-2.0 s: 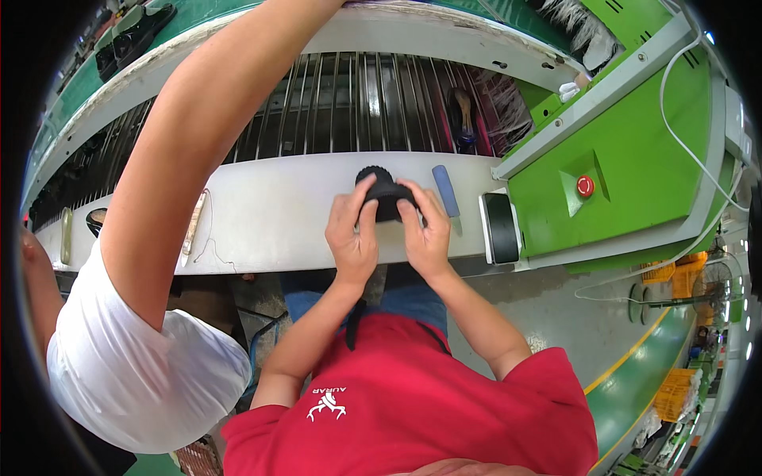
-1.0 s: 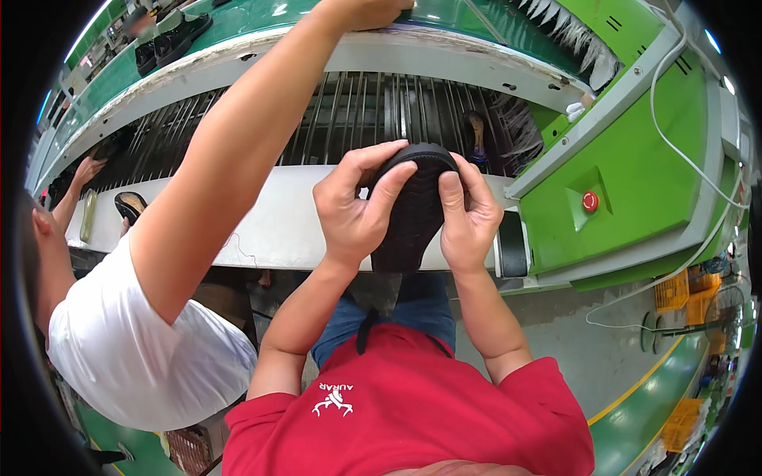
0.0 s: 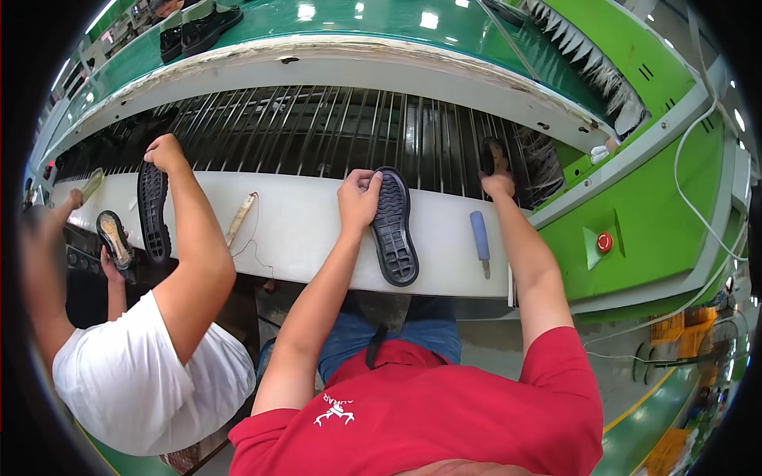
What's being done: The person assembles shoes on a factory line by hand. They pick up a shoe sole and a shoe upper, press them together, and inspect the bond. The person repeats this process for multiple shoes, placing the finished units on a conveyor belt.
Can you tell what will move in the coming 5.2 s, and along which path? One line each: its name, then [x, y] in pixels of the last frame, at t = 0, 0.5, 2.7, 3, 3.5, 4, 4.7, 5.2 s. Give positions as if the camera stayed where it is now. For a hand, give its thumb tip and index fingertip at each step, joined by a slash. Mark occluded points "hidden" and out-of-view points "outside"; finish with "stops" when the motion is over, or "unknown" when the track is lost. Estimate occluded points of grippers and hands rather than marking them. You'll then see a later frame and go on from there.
black rubber shoe sole: [393, 226] [386, 225] [389, 203] stops
glossy black shoe upper on green last: [494, 158] [459, 164] [424, 259] [419, 266] stops
left hand: [378, 173]/[374, 176] [372, 172]/[368, 173] [414, 220]/[405, 174] [429, 232]/[411, 179] [430, 234]/[411, 181] [426, 234]/[409, 182] [431, 234]/[413, 187] [429, 232]/[412, 191]
right hand: [477, 174]/[505, 161] [473, 183]/[466, 148] [398, 317]/[439, 272] stops

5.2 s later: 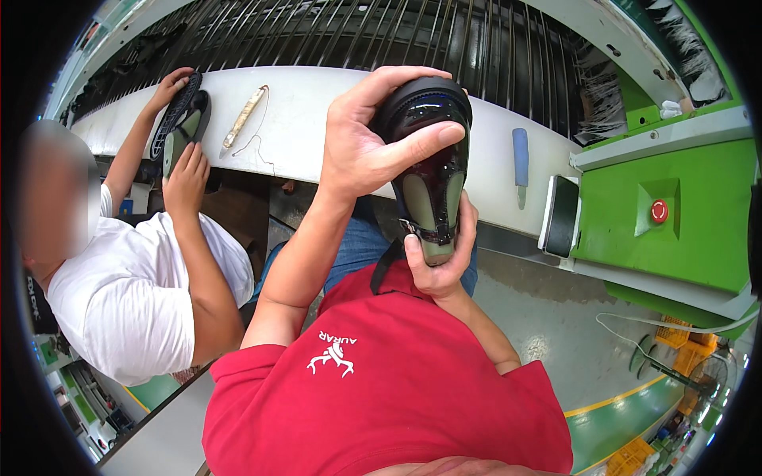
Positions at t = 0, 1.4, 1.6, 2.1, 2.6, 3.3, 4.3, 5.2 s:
black rubber shoe sole: [417, 90] [446, 112] [438, 111] [425, 118] [403, 131] [380, 150] [402, 127] [469, 201]
glossy black shoe upper on green last: [429, 174] [484, 134] [483, 137] [472, 140] [375, 173] [369, 216] [381, 168] [476, 164]
left hand: [457, 131]/[441, 76] [447, 139]/[433, 98] [442, 134]/[430, 102] [420, 126]/[417, 109] [329, 115]/[339, 98] [297, 147]/[353, 143] [341, 97]/[333, 94] [445, 188]/[416, 94]
right hand: [408, 239]/[461, 191] [486, 193]/[490, 157] [486, 189]/[487, 157] [473, 191]/[478, 156] [384, 237]/[406, 195] [387, 179]/[388, 152] [395, 233]/[436, 189] [482, 173]/[501, 127]

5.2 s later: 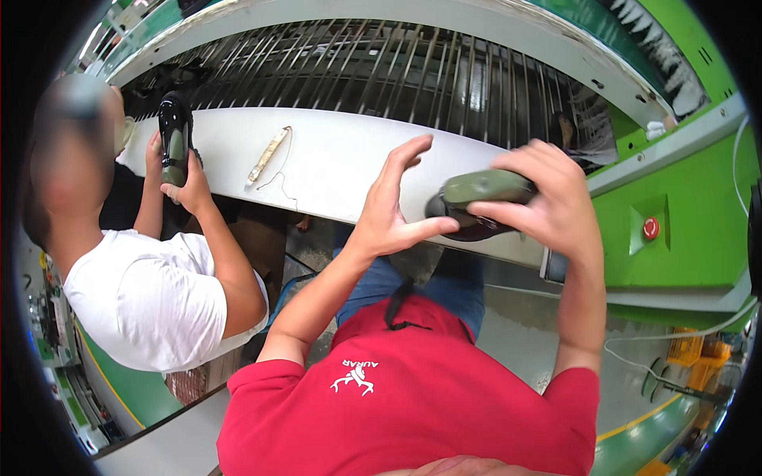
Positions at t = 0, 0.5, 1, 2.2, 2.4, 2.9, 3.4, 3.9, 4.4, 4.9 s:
black rubber shoe sole: [474, 232] [472, 155] [476, 160] [468, 161] [474, 163] [477, 163] [479, 170] [505, 180] [497, 187] [403, 194]
glossy black shoe upper on green last: [479, 200] [426, 154] [422, 157] [432, 155] [438, 159] [438, 163] [446, 166] [476, 181] [459, 198] [378, 154]
left hand: [453, 222]/[427, 140] [445, 168]/[423, 117] [443, 151]/[425, 117] [443, 153]/[427, 118] [445, 167]/[432, 124] [444, 171]/[429, 125] [451, 183]/[433, 131] [490, 205]/[474, 153] [481, 215]/[466, 170] [343, 124]/[378, 123]
right hand: [484, 207]/[499, 167] [511, 120]/[466, 111] [520, 126]/[469, 111] [501, 117]/[457, 107] [505, 126]/[460, 113] [510, 135]/[466, 115] [509, 145]/[470, 122] [522, 164]/[493, 146] [501, 187]/[483, 162] [393, 222]/[429, 149]

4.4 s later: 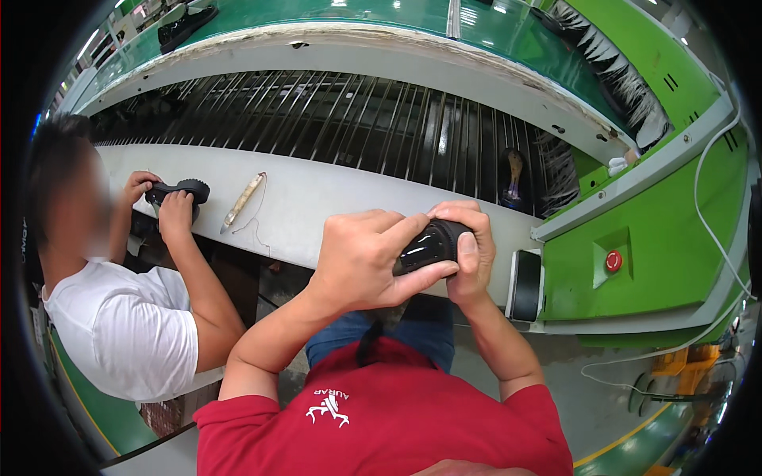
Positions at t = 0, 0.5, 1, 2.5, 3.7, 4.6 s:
black rubber shoe sole: [455, 238] [367, 245] [379, 269] [364, 275] [384, 260] [406, 269]
glossy black shoe upper on green last: [419, 250] [344, 207] [371, 239] [362, 241] [382, 230] [397, 244]
left hand: [440, 264]/[425, 223] [311, 179]/[344, 177] [370, 288]/[351, 222] [362, 292]/[353, 233] [365, 264]/[377, 197] [377, 262]/[390, 215]
right hand: [459, 237]/[442, 215] [359, 271]/[393, 201] [397, 266]/[421, 228] [360, 286]/[362, 263] [390, 273]/[411, 216] [434, 223]/[478, 143]

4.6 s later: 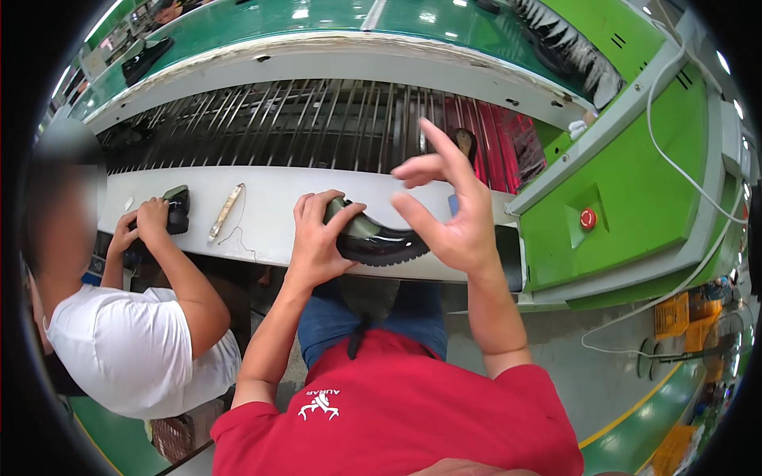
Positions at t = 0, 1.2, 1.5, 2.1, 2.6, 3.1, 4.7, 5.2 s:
black rubber shoe sole: [383, 256] [369, 236] [371, 238] [345, 230] [373, 231] [364, 232] [321, 243] [201, 138]
glossy black shoe upper on green last: [371, 233] [371, 213] [377, 213] [348, 216] [380, 210] [370, 209] [349, 206] [304, 93]
left hand: [356, 254]/[361, 206] [362, 241]/[342, 208] [358, 244]/[340, 213] [360, 235]/[339, 207] [358, 235]/[340, 208] [360, 239]/[339, 209] [364, 278]/[287, 204] [269, 168]/[190, 145]
right hand: [396, 201]/[425, 122] [374, 247]/[413, 186] [407, 150]/[452, 89] [459, 161]/[387, 148] [465, 94]/[417, 49] [382, 253]/[392, 182] [395, 268]/[393, 186] [350, 231]/[363, 191]

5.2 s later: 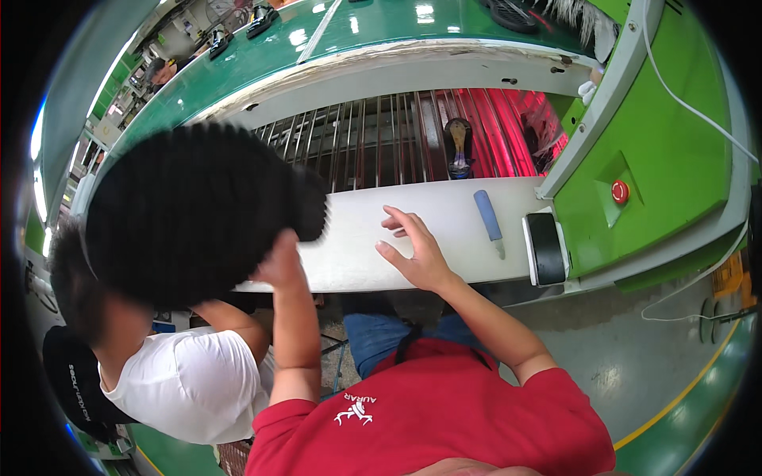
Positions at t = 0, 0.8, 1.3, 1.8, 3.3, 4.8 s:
black rubber shoe sole: [202, 212] [255, 69] [236, 83] stops
glossy black shoe upper on green last: [292, 136] [243, 53] [230, 70] stops
left hand: [275, 217]/[201, 212] [246, 69]/[244, 56] [397, 222]/[394, 203] [400, 223]/[397, 210] stops
right hand: [378, 251]/[384, 209] [388, 254]/[388, 239] [391, 256]/[391, 245] outside [424, 213]/[416, 211] [508, 41]/[492, 24]

